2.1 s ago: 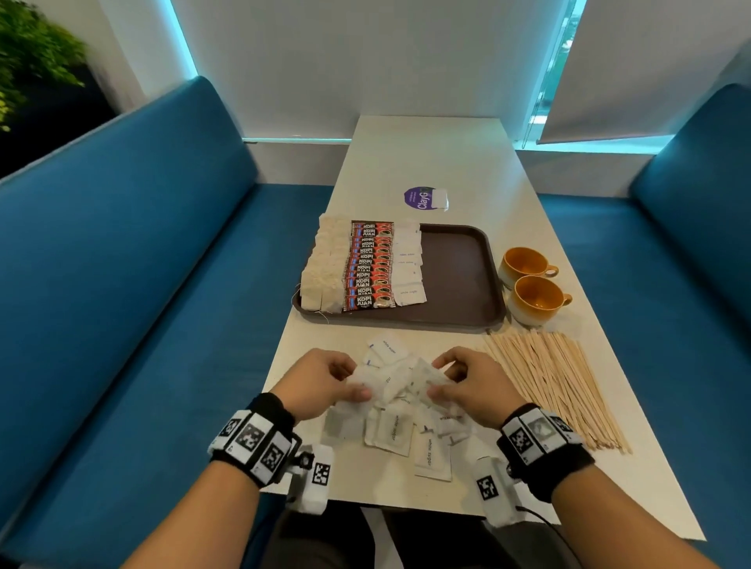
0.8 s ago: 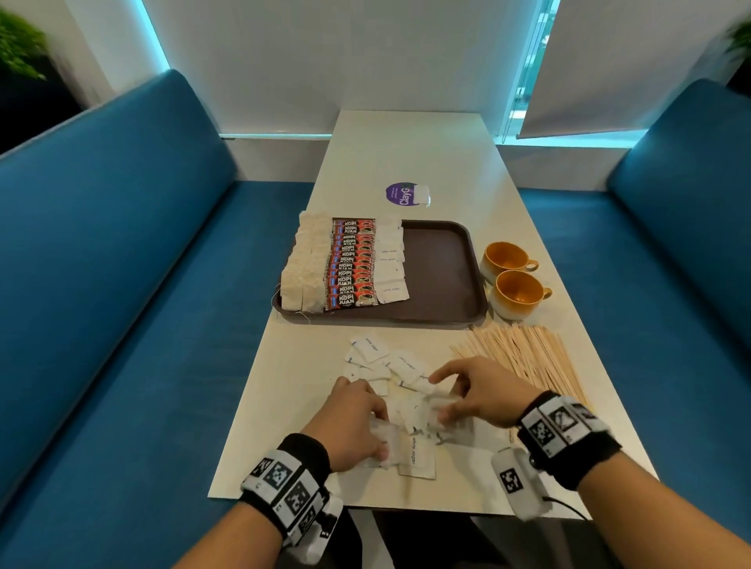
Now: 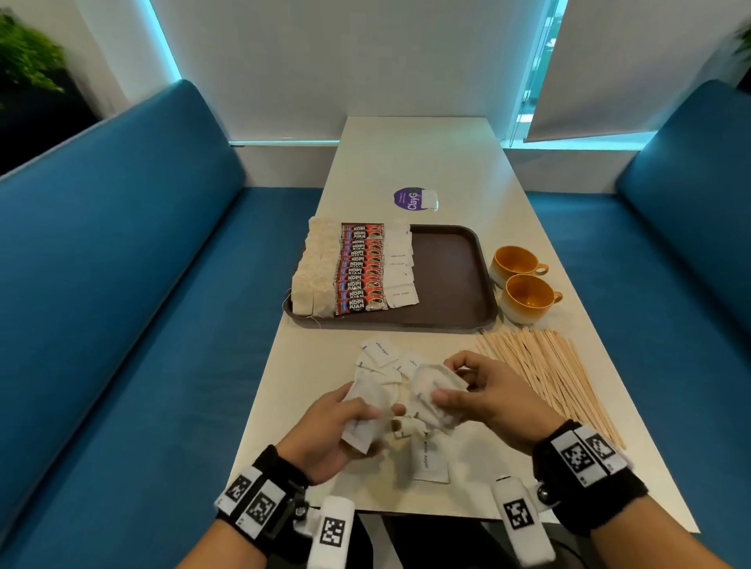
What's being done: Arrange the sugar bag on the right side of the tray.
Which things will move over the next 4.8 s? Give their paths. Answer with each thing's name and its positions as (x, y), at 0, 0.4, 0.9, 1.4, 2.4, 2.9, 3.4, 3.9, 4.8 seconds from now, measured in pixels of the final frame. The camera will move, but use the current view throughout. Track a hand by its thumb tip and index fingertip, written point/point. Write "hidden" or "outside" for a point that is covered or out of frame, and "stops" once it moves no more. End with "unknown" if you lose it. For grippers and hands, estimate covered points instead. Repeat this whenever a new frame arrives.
bunch of white sugar packets: (370, 413) (370, 405) (302, 401) (302, 395) (339, 364) (342, 351) (338, 346) stops
white sugar packet: hidden hidden hidden hidden (357, 344) (358, 318) (402, 302) (394, 290) hidden
white sugar packet: hidden hidden hidden hidden hidden hidden hidden (353, 328) (404, 310)
left hand: (380, 416)/(394, 388) (358, 359)/(402, 370) (308, 371)/(313, 373) (321, 385)/(317, 363) (356, 362)/(350, 324) (356, 334)/(361, 325) (350, 336)/(347, 323) (353, 338)/(348, 312) (344, 334)/(340, 316)
right hand: (434, 402)/(441, 382) (371, 399)/(376, 386) (361, 402)/(366, 339) (372, 381)/(361, 363) (368, 347)/(376, 346) (370, 330)/(376, 322) (412, 304)/(420, 300) (363, 319)/(377, 323) (410, 308)/(420, 308)

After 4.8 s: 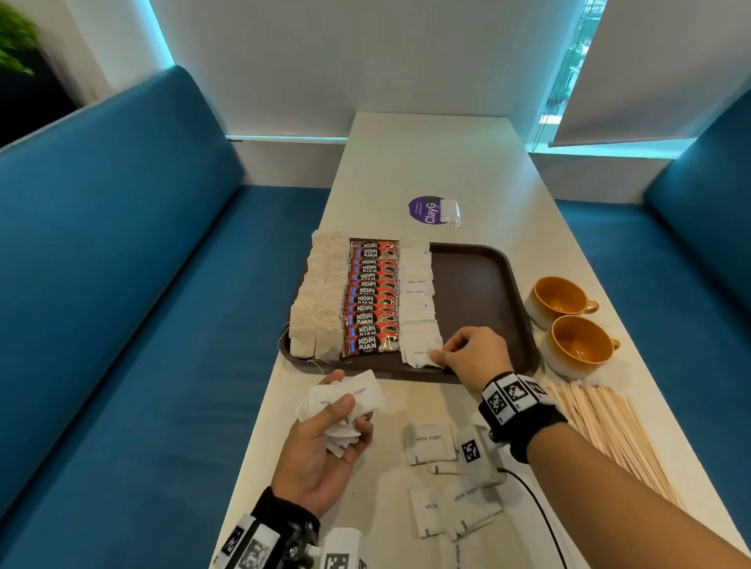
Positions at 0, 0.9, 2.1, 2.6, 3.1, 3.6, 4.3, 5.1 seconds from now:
bunch of white sugar packets: (341, 409) (344, 397) (357, 392) (349, 374) (346, 379) (353, 388) (348, 374) (353, 398)
white sugar packet: hidden (350, 374) (377, 353) (446, 247) (443, 255) (441, 255) hidden hidden
white sugar packet: hidden hidden hidden hidden hidden (383, 370) (446, 264) (448, 264)
left hand: (356, 401)/(350, 372) (355, 397)/(362, 358) (386, 374)/(390, 362) (366, 378)/(369, 347) (365, 382)/(363, 350) (381, 376)/(374, 351) (360, 376)/(367, 349) (377, 375)/(382, 365)
right hand: (433, 352)/(445, 353) (457, 250)/(460, 247) (392, 365)/(398, 361) (455, 251)/(459, 250) (453, 252)/(465, 253) (398, 368)/(402, 368) (455, 260)/(460, 261) (396, 381)/(400, 380)

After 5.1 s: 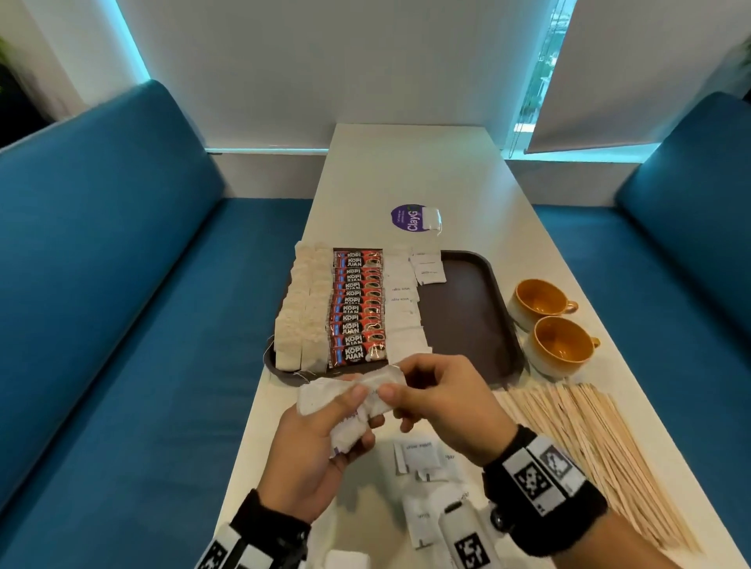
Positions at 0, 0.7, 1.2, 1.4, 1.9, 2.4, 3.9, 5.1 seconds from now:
bunch of white sugar packets: (340, 409) (340, 400) (342, 401) (340, 412) (333, 394) (333, 394) (338, 391) (340, 400)
white sugar packet: (383, 384) (429, 277) (427, 276) (427, 276) hidden hidden hidden hidden
white sugar packet: hidden hidden hidden (381, 392) (436, 279) (428, 275) hidden hidden
white sugar packet: hidden hidden hidden hidden hidden (350, 385) (433, 290) hidden
white sugar packet: hidden hidden hidden hidden hidden hidden (347, 372) (432, 295)
left hand: (363, 386)/(368, 375) (357, 396)/(357, 368) (358, 386)/(359, 378) (359, 384)/(364, 381) (355, 401)/(358, 373) (358, 397)/(353, 370) (350, 394)/(359, 375) (357, 394)/(357, 376)
right hand: (383, 390)/(387, 389) (431, 280)/(443, 277) (389, 317)/(395, 322) (375, 400)/(381, 395) (444, 283)/(448, 277) (433, 272)/(444, 271) (445, 286)/(456, 292) (435, 295)/(458, 299)

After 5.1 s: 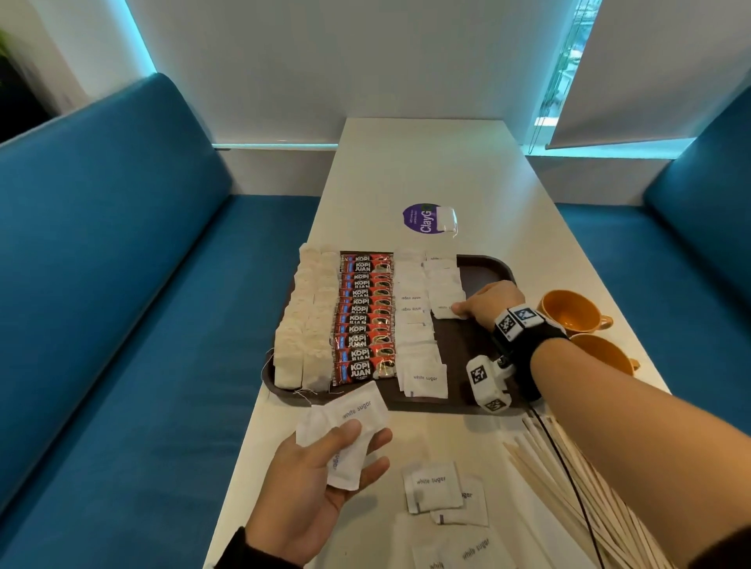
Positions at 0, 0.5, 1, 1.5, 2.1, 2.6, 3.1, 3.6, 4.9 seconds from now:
bunch of white sugar packets: (343, 431) (330, 453) (334, 439) (342, 433) (332, 466) (342, 441) (350, 431) (342, 447) (352, 447)
white sugar packet: (447, 305) (455, 320) hidden hidden hidden hidden hidden hidden hidden
white sugar packet: (358, 409) (379, 416) (451, 306) (450, 314) (462, 332) hidden hidden hidden hidden
white sugar packet: hidden hidden hidden (365, 416) (400, 455) (451, 318) (452, 326) hidden hidden
white sugar packet: hidden hidden hidden hidden hidden hidden (381, 420) (434, 371) hidden
left hand: (363, 425)/(363, 402) (379, 440)/(378, 406) (345, 455)/(359, 402) (366, 434)/(366, 405) (391, 462)/(389, 443) (339, 421)/(366, 402) (363, 425)/(368, 408) (353, 424)/(375, 412) (352, 451)/(377, 415)
right hand: (450, 305)/(476, 309) (406, 412)/(407, 408) (461, 306)/(464, 307) (458, 301)/(467, 304) (407, 456)/(407, 431) (463, 318)/(465, 316) (452, 313)/(467, 317) (452, 380)/(453, 368) (463, 353)/(470, 344)

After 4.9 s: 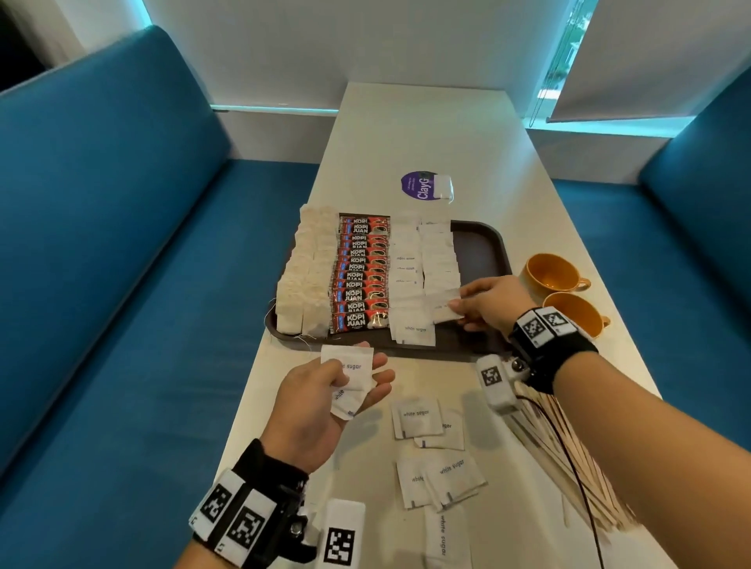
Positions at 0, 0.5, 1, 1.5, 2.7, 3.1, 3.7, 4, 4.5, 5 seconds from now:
bunch of white sugar packets: (347, 378) (360, 381) (360, 377) (409, 356) hidden hidden hidden hidden hidden hidden
small bunch of white sugar packets: (434, 453) (434, 453) (434, 453) (434, 453) (431, 465) (453, 484) (452, 479) (398, 430) (360, 414) (347, 436)
white sugar packet: (347, 365) (378, 349) (450, 320) hidden hidden hidden hidden hidden hidden hidden
white sugar packet: hidden hidden hidden hidden hidden hidden (475, 339) (457, 331) (458, 339) (458, 339)
white sugar packet: (446, 537) (446, 537) (446, 537) (446, 537) (446, 537) (446, 537) (446, 537) (446, 537) (443, 533) (448, 384)
left hand: (347, 381)/(370, 352) (375, 363)/(375, 349) (359, 375)/(381, 349) (408, 359)/(398, 345) (415, 450)/(409, 433) (456, 494)/(441, 439) (447, 493)/(445, 470) (407, 433)/(407, 423) (380, 425)/(376, 386) (356, 441)/(355, 403)
right hand: (450, 306)/(457, 299) (407, 300)/(414, 306) (451, 307)/(451, 306) (424, 327)/(421, 319) (434, 444)/(436, 410) (448, 439)/(453, 406) (472, 336)/(475, 320) (453, 326)/(452, 316) (430, 538)/(415, 482) (447, 396)/(445, 390)

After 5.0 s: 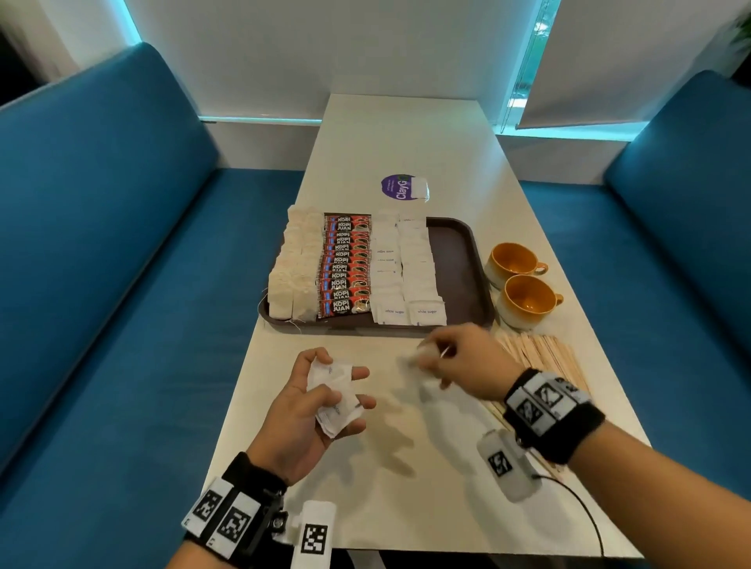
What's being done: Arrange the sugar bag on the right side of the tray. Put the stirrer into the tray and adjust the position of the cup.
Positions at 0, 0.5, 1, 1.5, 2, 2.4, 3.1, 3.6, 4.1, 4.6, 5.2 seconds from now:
small bunch of white sugar packets: (333, 397) (336, 374) (347, 342) (348, 353) (365, 329) (363, 294) (350, 284) (396, 295) hidden hidden hidden
bundle of wooden stirrers: (542, 370) (542, 370) (542, 370) (542, 370) (542, 370) (542, 370) (542, 370) (542, 370) (542, 370) (542, 370) (598, 385)
white sugar packet: (422, 355) (429, 312) hidden hidden hidden hidden hidden hidden hidden hidden hidden
white sugar packet: hidden hidden (364, 318) (390, 308) hidden hidden hidden hidden hidden hidden hidden
white sugar packet: hidden hidden hidden hidden (413, 332) (427, 312) stops
white sugar packet: hidden hidden hidden hidden (369, 322) (392, 305) (388, 309) hidden hidden hidden hidden
left hand: (341, 400)/(339, 365) (344, 380)/(339, 339) (359, 329)/(348, 321) (349, 362)/(356, 343) (375, 340)/(382, 331) (385, 304)/(373, 299) (358, 295)/(363, 290) (388, 299)/(377, 288) (376, 312)/(365, 299) (476, 375)/(465, 379) (520, 407)/(539, 371)
right hand: (420, 362)/(418, 357) (431, 313)/(440, 295) (379, 332)/(382, 321) (395, 308)/(396, 295) (419, 320)/(415, 309) (435, 309)/(438, 300) (436, 298)/(445, 278) (406, 296)/(404, 284) (401, 300)/(402, 288) (554, 365)/(587, 357) (532, 426)/(554, 398)

